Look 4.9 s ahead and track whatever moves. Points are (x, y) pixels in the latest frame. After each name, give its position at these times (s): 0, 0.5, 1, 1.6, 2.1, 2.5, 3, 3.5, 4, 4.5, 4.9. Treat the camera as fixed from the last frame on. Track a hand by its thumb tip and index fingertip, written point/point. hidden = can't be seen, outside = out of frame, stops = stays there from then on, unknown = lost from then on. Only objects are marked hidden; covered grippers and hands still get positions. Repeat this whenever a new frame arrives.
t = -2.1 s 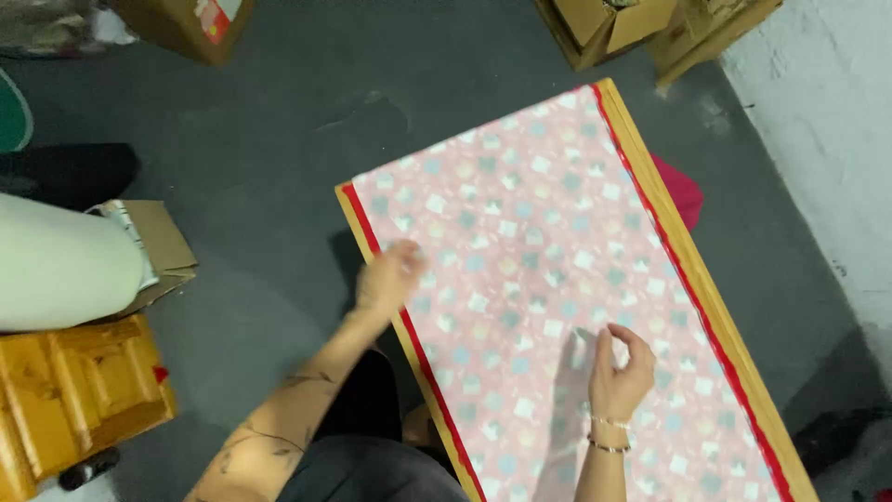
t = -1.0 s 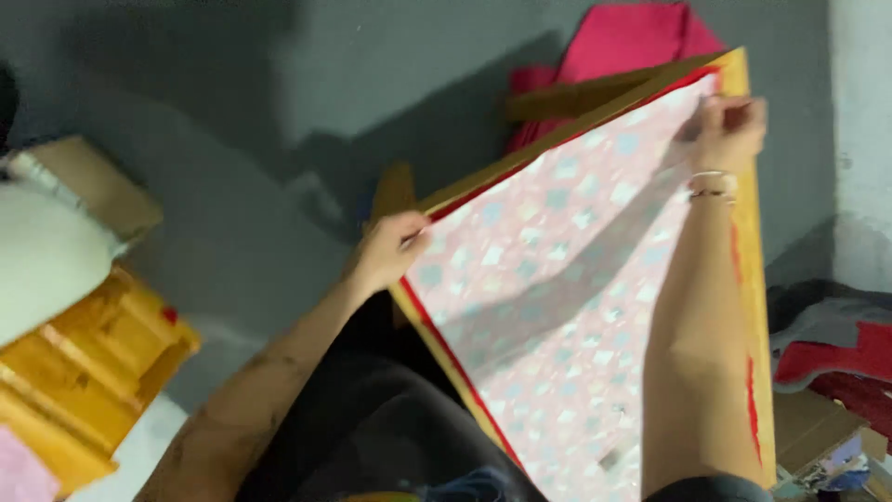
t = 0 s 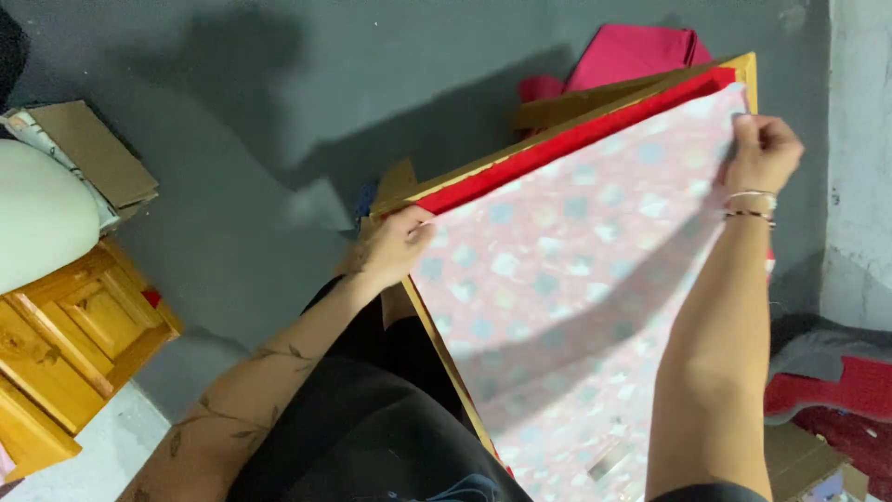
pink cat-print fabric: (606, 356) (592, 356) (590, 358) (591, 343) (621, 360) (591, 360) (575, 351) (572, 350) (591, 366) (609, 361) (605, 325)
left hand: (432, 225)/(432, 225) (431, 212)/(426, 216) (428, 209)/(421, 216) (426, 205)/(417, 199) (451, 203)/(460, 196) (484, 183)/(491, 178) (488, 155)/(503, 150) (491, 155)/(499, 154) (500, 180)/(515, 175) (450, 247)/(454, 201) (411, 212)/(414, 190)
right hand: (742, 118)/(740, 125) (742, 107)/(730, 118) (743, 105)/(728, 115) (728, 129)/(758, 121) (506, 286)/(535, 273) (578, 490)/(584, 501) outside outside outside (601, 423)/(604, 426) (613, 422)/(613, 425)

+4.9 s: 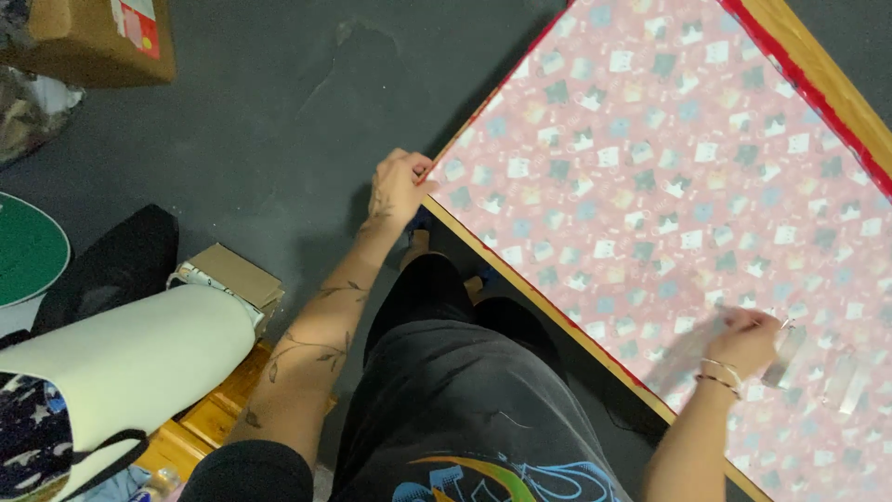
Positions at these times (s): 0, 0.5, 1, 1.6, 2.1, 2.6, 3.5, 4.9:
pink cat-print fabric: (697, 230) (715, 240) (710, 256) (708, 263) (721, 276) (736, 287) (709, 261) (627, 280)
left hand: (437, 188)/(431, 169) (451, 192)/(443, 184) (440, 182)/(433, 176) (439, 186)/(439, 172) (436, 191)/(437, 186) (494, 145)/(482, 136) (500, 124)/(486, 122) (507, 103)/(494, 105)
right hand: (744, 313)/(746, 317) (511, 198)/(507, 192) (453, 192)/(449, 188) (445, 199)/(447, 196) (449, 194)/(477, 190) (751, 352)/(762, 337) (765, 353)/(778, 350) (481, 124)/(489, 126)

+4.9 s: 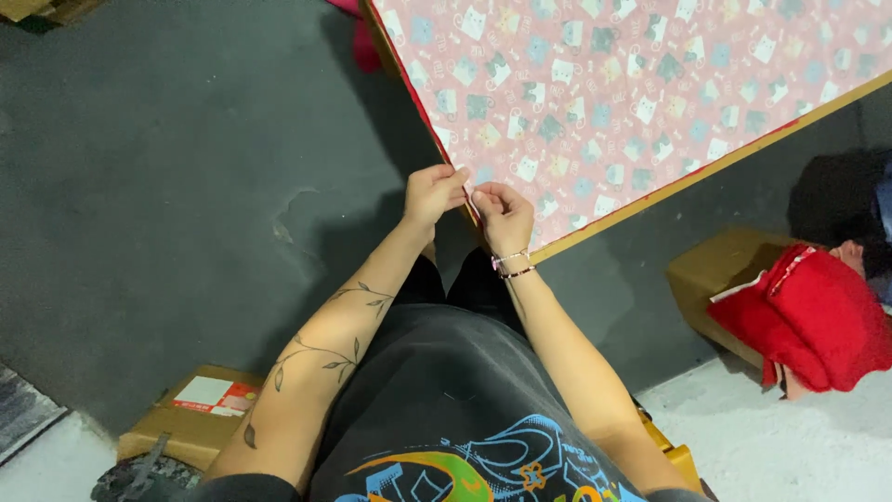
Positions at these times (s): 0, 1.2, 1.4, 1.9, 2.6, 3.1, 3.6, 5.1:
pink cat-print fabric: (655, 70) outside outside outside outside outside outside outside
left hand: (470, 166)/(454, 170) (435, 49)/(393, 76) (431, 49)/(387, 65) (418, 43)/(408, 50) (417, 21)/(401, 23) (409, 34)/(398, 31) (407, 26)/(407, 54) outside
right hand: (472, 193)/(476, 186) outside outside (614, 108)/(617, 109) (420, 63)/(423, 61) (412, 69)/(415, 66) (417, 60)/(425, 55) outside

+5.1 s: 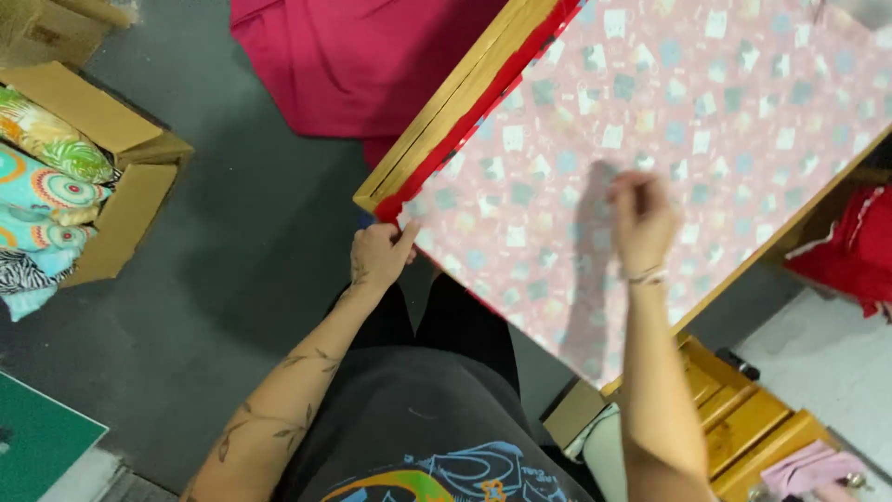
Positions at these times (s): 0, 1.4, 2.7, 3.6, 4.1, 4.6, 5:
pink cat-print fabric: (648, 139) (591, 251) (596, 251) (705, 175) (720, 112) stops
left hand: (418, 221)/(408, 253) (423, 257)/(405, 273) (409, 226)/(404, 215) (396, 212)/(384, 198) (492, 138)/(465, 98) (468, 136)/(483, 100) (398, 171)/(420, 192)
right hand: (626, 184)/(621, 186) (455, 255)/(452, 249) (412, 241)/(413, 237) (512, 205)/(522, 204) (793, 30)/(811, 25) (787, 47)/(783, 44) (619, 161)/(617, 154)

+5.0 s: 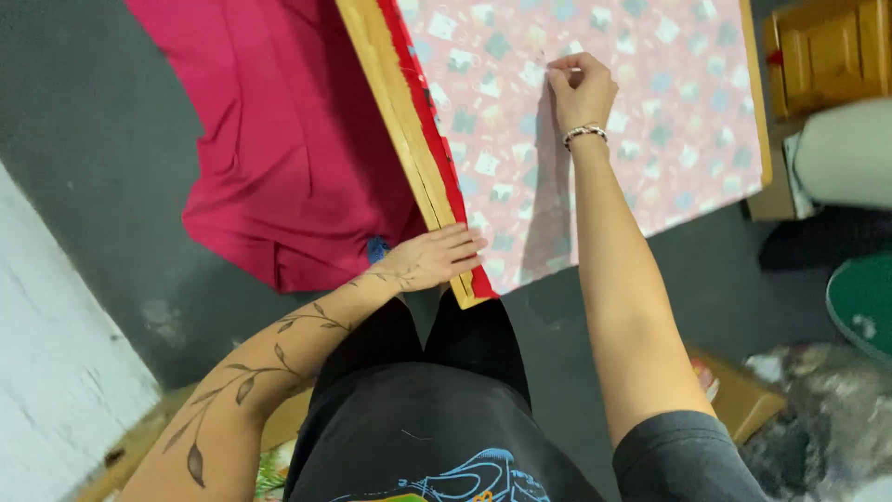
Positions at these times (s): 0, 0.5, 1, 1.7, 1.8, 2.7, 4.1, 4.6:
pink cat-print fabric: (585, 91) (585, 91) (585, 91) (585, 91) (585, 91) (550, 106) stops
left hand: (458, 263)/(483, 256) (454, 276)/(486, 256) (444, 286)/(483, 259) (438, 271)/(485, 253) (437, 271)/(483, 254) (440, 252)/(472, 215) (427, 211)/(478, 176) (411, 206)/(451, 156)
right hand: (558, 74)/(551, 74) (554, 75)/(557, 72) (553, 71)/(553, 71) (500, 219)/(505, 215) (503, 222)/(517, 213) (472, 248)/(475, 243) (481, 198)/(493, 190) (515, 210)/(516, 207)

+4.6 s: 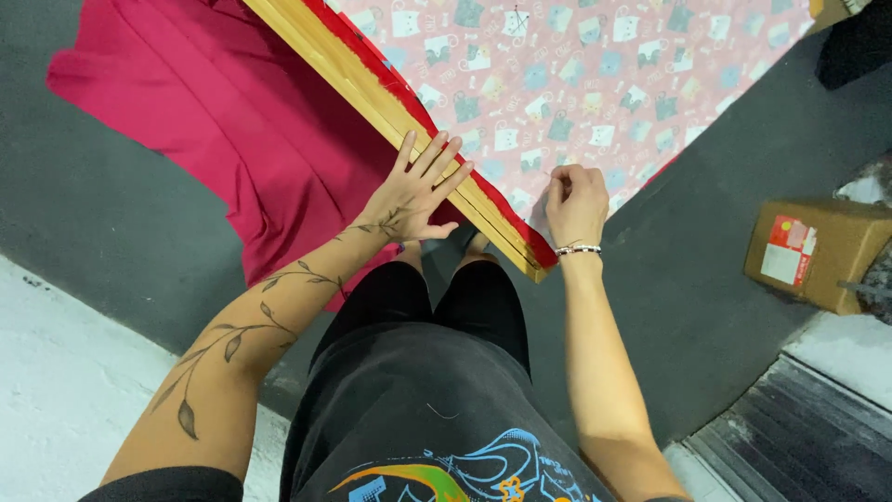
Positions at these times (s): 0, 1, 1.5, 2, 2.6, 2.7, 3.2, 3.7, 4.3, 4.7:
pink cat-print fabric: (551, 63) (547, 57) (547, 62) (552, 59) outside outside outside outside outside outside
left hand: (456, 223)/(477, 163) (435, 184)/(440, 134) (433, 181)/(439, 135) (434, 181)/(441, 138) (425, 150)/(437, 79) (406, 156)/(427, 87) (378, 139)/(391, 67) (370, 119)/(373, 55) (356, 83)/(358, 36) (340, 68)/(352, 34)
right hand: (557, 181)/(556, 178) (461, 164)/(463, 158) (462, 160)/(462, 153) (452, 156)/(485, 154) (517, 14)/(513, 2) outside (536, 45)/(539, 43) (396, 87)/(395, 83) (390, 79)/(389, 77) (387, 78)/(390, 74)

